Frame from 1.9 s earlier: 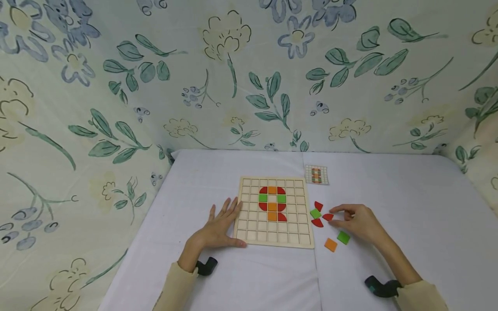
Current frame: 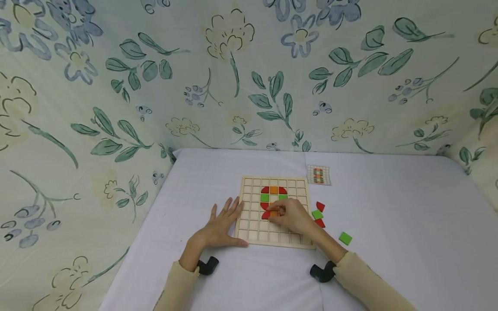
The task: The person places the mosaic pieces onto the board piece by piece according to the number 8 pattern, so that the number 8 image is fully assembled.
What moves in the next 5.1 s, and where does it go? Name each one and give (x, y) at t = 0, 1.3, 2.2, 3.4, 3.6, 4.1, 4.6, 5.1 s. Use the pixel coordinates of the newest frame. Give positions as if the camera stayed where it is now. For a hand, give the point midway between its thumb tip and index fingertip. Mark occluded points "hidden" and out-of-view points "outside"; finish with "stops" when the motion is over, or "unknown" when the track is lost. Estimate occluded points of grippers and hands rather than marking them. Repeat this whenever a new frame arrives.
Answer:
green square tile: (317, 214) (317, 214) (324, 216) (315, 214) (304, 220) (287, 227) stops
right hand: (271, 216) (323, 213) (332, 217) (323, 217) (311, 223) (294, 229) (292, 229) (295, 226)

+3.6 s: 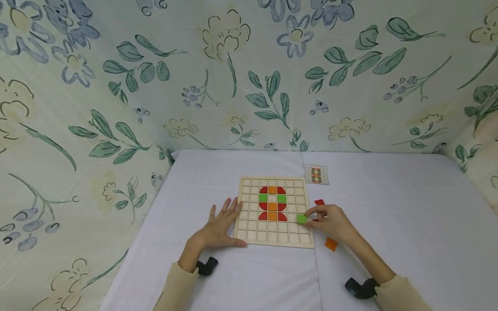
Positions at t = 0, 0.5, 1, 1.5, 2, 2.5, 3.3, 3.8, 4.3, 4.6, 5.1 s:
green square tile: (302, 219) (285, 226) stops
right hand: (309, 221) (292, 228) (290, 228) (294, 225) (323, 206) (326, 204) (323, 206) (325, 205) stops

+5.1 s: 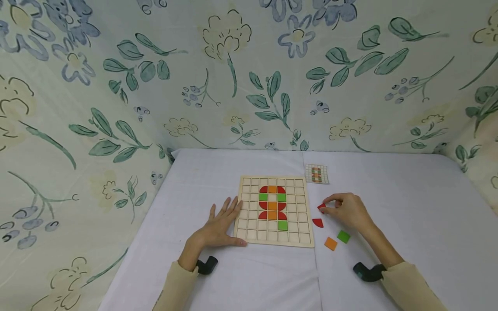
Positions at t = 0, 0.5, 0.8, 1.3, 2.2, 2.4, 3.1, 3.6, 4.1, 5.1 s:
red quarter-circle tile: (321, 206) (321, 211) (322, 212) (317, 214) (287, 236) (286, 236) (282, 236) stops
right hand: (327, 208) (328, 212) (326, 214) (320, 217) (291, 239) (291, 238) (285, 238) (317, 223) (333, 238) (332, 238)

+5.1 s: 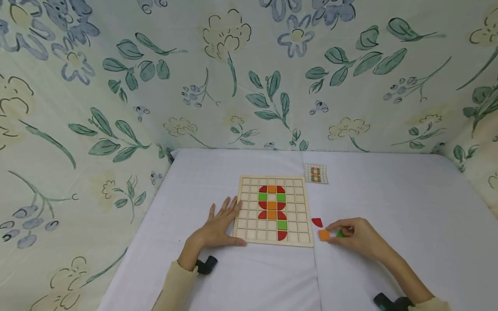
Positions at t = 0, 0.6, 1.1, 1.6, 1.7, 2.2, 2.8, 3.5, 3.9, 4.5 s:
orange square tile: (324, 235) (284, 232) (276, 233) (273, 233) stops
right hand: (332, 237) (292, 235) (283, 237) (279, 236) (279, 236) (278, 237) (278, 238) (321, 221) (323, 222) (332, 225)

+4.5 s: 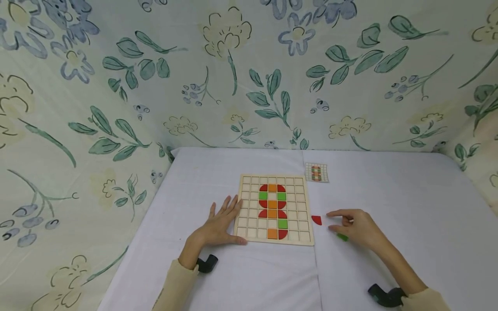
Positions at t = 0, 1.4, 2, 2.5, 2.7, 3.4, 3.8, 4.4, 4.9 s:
green square tile: (342, 237) (322, 227) (279, 223) (265, 222) stops
right hand: (333, 224) (329, 229) (284, 227) (269, 224) (270, 224) (270, 223) (311, 215) (324, 222) (323, 223)

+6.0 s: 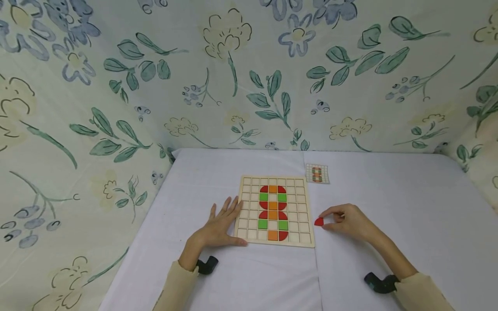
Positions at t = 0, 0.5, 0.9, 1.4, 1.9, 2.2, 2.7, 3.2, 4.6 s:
red quarter-circle tile: (319, 222) (316, 219) (316, 220) (315, 216) (316, 212) (293, 219) (264, 235) stops
right hand: (326, 224) (323, 220) (321, 221) (319, 218) (322, 216) (298, 222) (268, 238) stops

